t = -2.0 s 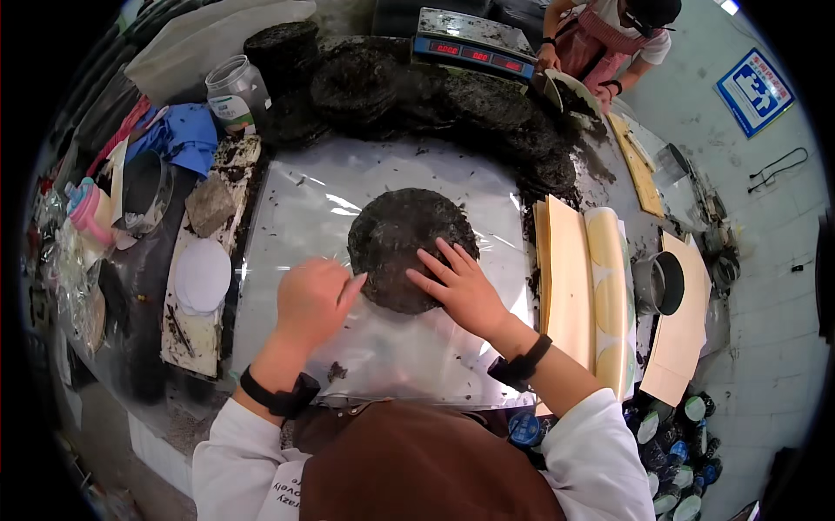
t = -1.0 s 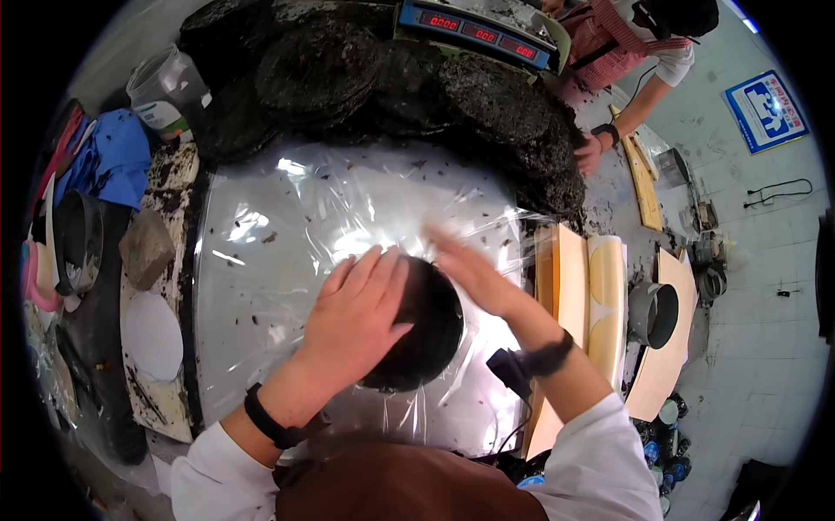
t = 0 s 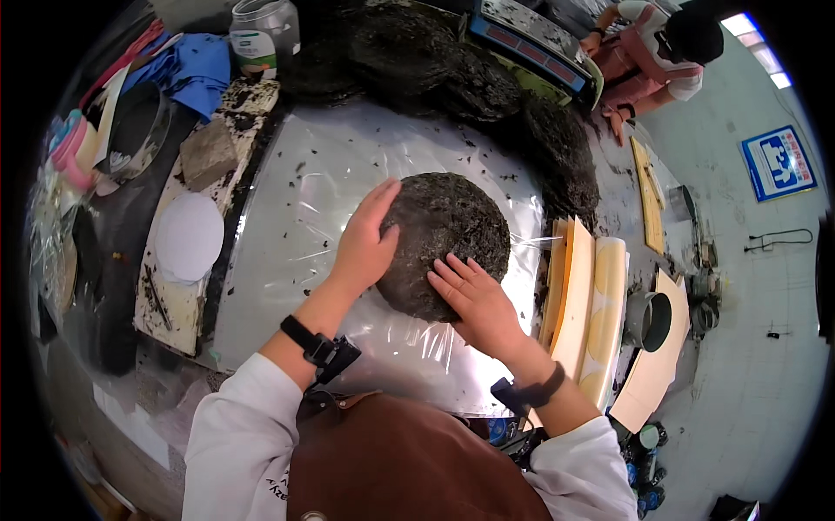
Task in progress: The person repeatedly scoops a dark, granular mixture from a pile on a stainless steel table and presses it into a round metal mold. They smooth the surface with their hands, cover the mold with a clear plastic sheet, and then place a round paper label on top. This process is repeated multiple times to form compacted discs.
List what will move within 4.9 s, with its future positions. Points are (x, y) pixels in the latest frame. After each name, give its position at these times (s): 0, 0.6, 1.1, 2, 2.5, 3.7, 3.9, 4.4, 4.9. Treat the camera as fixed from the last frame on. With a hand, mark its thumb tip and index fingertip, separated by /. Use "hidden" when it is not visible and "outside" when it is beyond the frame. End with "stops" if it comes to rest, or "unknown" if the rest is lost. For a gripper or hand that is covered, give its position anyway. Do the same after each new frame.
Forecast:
dark seaweed disc: (441, 245) (436, 258) (441, 259) (424, 284) (431, 287) (420, 288) (425, 289) (419, 287) (414, 296)
clear plastic sheet: (404, 260) (404, 260) (404, 260) (386, 280) (455, 281) (435, 281) (435, 280) (428, 270) (390, 306)
left hand: (394, 225)/(397, 182) (434, 207)/(449, 191) (427, 222)/(436, 194) (204, 288)/(204, 264) (443, 313)/(462, 309) (406, 292)/(422, 274) (416, 315)/(427, 281) (429, 306)/(445, 275) (413, 335)/(414, 285)
right hand: (448, 314)/(432, 275) (411, 286)/(412, 230) (403, 282)/(402, 239) (400, 312)/(390, 269) (411, 316)/(401, 293) (445, 400)/(455, 359) (422, 368)/(424, 328) (450, 266)/(473, 200) (418, 296)/(410, 273)

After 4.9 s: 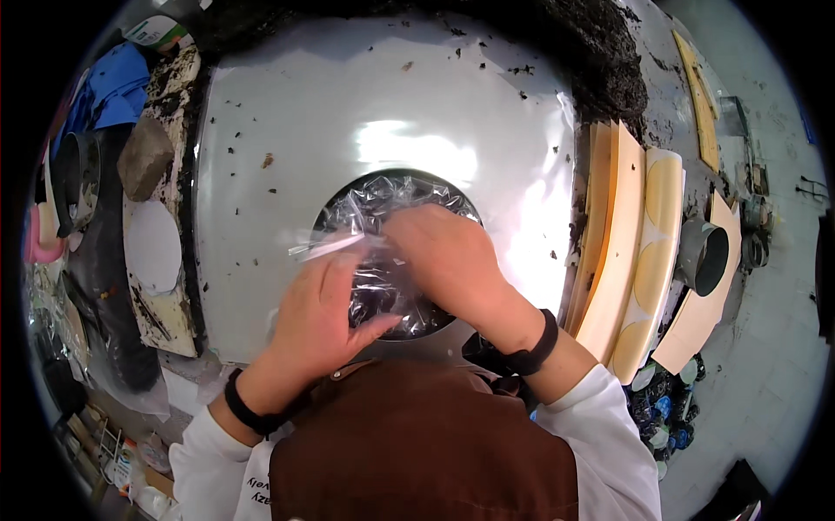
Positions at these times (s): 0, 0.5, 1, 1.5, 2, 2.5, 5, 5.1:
round metal ring mold: (398, 253) (398, 253) (398, 253) (398, 253) (398, 253) (398, 253) (563, 309) (567, 301)
dark seaweed disc: (398, 255) (403, 239) (397, 217) (376, 213) (386, 219) (396, 237) hidden hidden
clear plastic sheet: (389, 250) (402, 223) (399, 206) (377, 203) (386, 208) (402, 224) hidden hidden
empty yellow label backing sheet: (654, 260) (654, 260) (652, 261) (602, 263) (602, 263) hidden hidden hidden
sheet of round green labels: hidden hidden hidden (656, 264) (641, 252) (663, 312) stops
round green and white label: hidden hidden hidden (638, 334) (638, 326) (689, 250) hidden hidden
left hand: (400, 312)/(391, 246) (394, 241)/(394, 221) (396, 225)/(392, 205) (370, 223)/(370, 203) (382, 227)/(381, 205) (401, 246)/(395, 233) (365, 326)/(378, 297) (369, 314)/(382, 287)
right hand: (406, 252)/(389, 224) (412, 246)/(402, 210) (640, 325)/(653, 313) (613, 335)/(629, 329) (632, 333)/(632, 338) (617, 314)/(630, 290) (519, 198)/(511, 202) (499, 205)/(513, 197)

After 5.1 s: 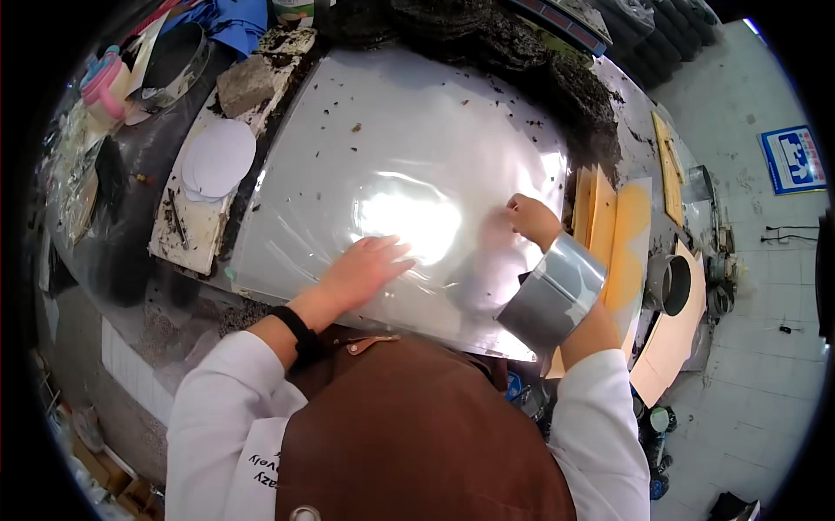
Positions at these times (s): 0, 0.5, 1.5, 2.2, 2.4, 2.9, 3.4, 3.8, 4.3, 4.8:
round metal ring mold: (553, 297) (519, 242) (463, 172) stops
white paper circle: (219, 158) (219, 158) (219, 158) (219, 158) (211, 168) (213, 148) (253, 125) (466, 176) hidden hidden
dark seaweed disc: hidden (433, 9) (433, 9) (433, 9) (429, 16) outside (556, 30) (506, 120) (467, 170) (454, 187)
left hand: (389, 282)/(407, 257) (387, 274)/(382, 266) (414, 304)/(435, 256) (232, 211)/(209, 176) (226, 225)/(212, 192) (206, 196)/(205, 192) (260, 150)/(262, 150) (450, 218)/(459, 203) (429, 199)/(462, 139) (425, 209)/(442, 171)
right hand: (503, 212)/(512, 213) (506, 299)/(510, 293) (460, 326)/(475, 286) (437, 30)/outside (427, 40)/(426, 1) (458, 10)/outside (608, 101)/(600, 37) (546, 179)/(532, 139) (486, 229)/(470, 186) (464, 221)/(466, 180)

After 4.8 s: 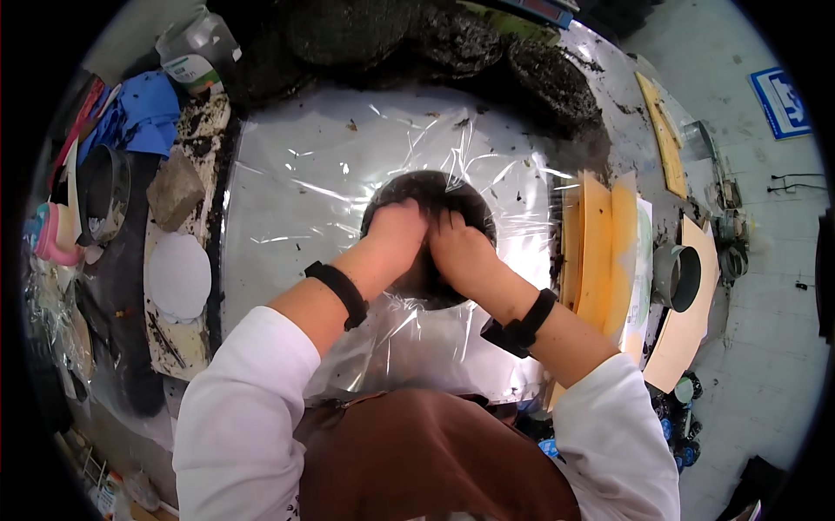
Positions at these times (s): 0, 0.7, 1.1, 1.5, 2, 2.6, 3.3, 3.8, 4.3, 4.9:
round metal ring mold: (428, 240) (432, 247) (435, 245) hidden hidden hidden hidden hidden hidden (437, 286)
dark seaweed disc: (350, 26) (350, 26) (346, 3) (437, 230) (428, 229) (435, 239) (418, 255) (413, 245) (418, 236) (437, 258)
left hand: (401, 266)/(412, 219) (431, 254)/(426, 192) (434, 241)/(428, 183) (371, 179)/(387, 146) (395, 178)/(406, 142) (428, 187)/(443, 171) (441, 226)/(462, 193) (438, 208)/(457, 189) (365, 228)/(358, 176) (184, 316)/(186, 278)
right hand: (445, 270)/(440, 226) (370, 83)/(340, 24) (390, 53)/(353, 11) (474, 285)/(443, 257) unknown

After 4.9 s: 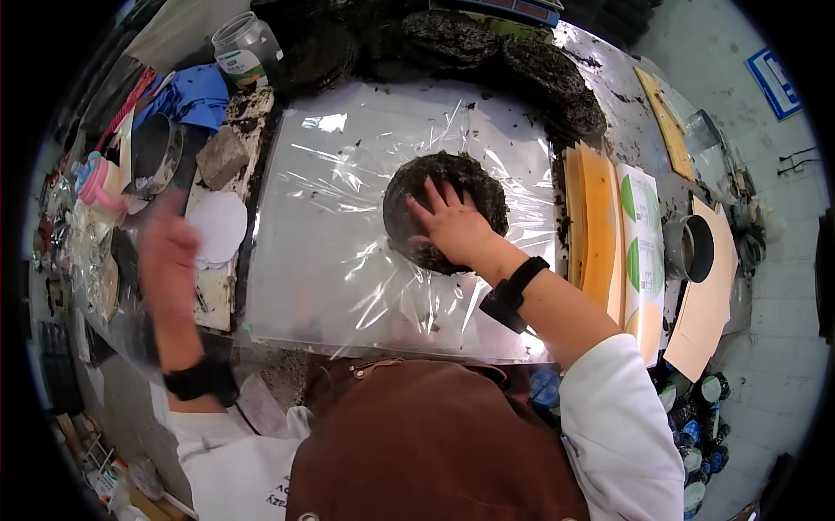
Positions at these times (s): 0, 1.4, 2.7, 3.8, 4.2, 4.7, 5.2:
round green and white label: (643, 266) (643, 266) (643, 266) (642, 264) (655, 264) (510, 187) (433, 206)
clear plastic sheet: (411, 228) (474, 246) (432, 261) (419, 225) (426, 225) (439, 229) (457, 235)
dark seaweed disc: (446, 212) (442, 232) (438, 226) (431, 220) (437, 219) (438, 223) (446, 219)
left hand: (216, 243)/(223, 215) (464, 242)/(467, 212) (436, 257)/(441, 212) (430, 237)/(433, 212) (437, 237)/(438, 212) (443, 241)/(444, 221) (431, 272)/(444, 239)
right hand: (410, 237)/(409, 195) (530, 284)/(535, 250) (444, 218)/(432, 204) (618, 274)/(627, 272) (641, 270)/(649, 277) (512, 241)/(490, 219) (427, 220)/(443, 167)

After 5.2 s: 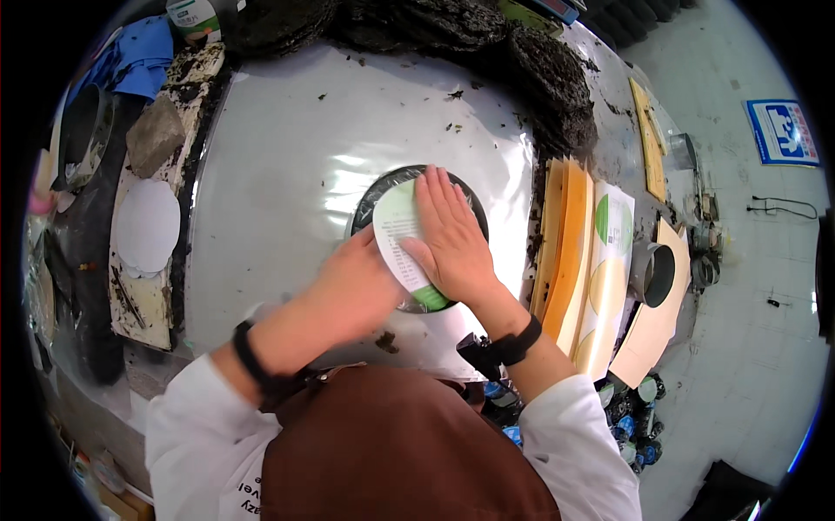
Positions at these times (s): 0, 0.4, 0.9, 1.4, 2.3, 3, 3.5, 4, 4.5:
round metal ring mold: (420, 238) (420, 238) (412, 237) (511, 358) (497, 269) (406, 198) (403, 185) stops
round green and white label: (417, 241) (414, 242) (413, 239) (400, 247) hidden hidden hidden hidden hidden
clear plastic sheet: (420, 238) (414, 240) (412, 237) (396, 241) hidden hidden hidden hidden hidden
dark seaweed disc: (420, 238) (414, 240) (412, 237) (396, 245) hidden hidden hidden hidden hidden
clear plastic sheet: hidden hidden hidden (356, 266) (354, 236) (364, 190) (368, 209) stops
left hand: (396, 294)/(414, 257) (362, 312)/(372, 250) (347, 211)/(360, 170) (366, 240)/(349, 218) (342, 304)/(341, 295) (376, 272)/(387, 257) (385, 322)/(389, 275) (171, 241)/(145, 215) (157, 257)/(151, 239)
right hand: (399, 241)/(426, 177) (374, 268)/(369, 208) (384, 273)/(375, 220) (536, 274)/(504, 236) (479, 310)/(478, 299) (383, 267)/(377, 256) (428, 347)/(439, 303) (543, 102)/(582, 54) (531, 95)/(540, 62)

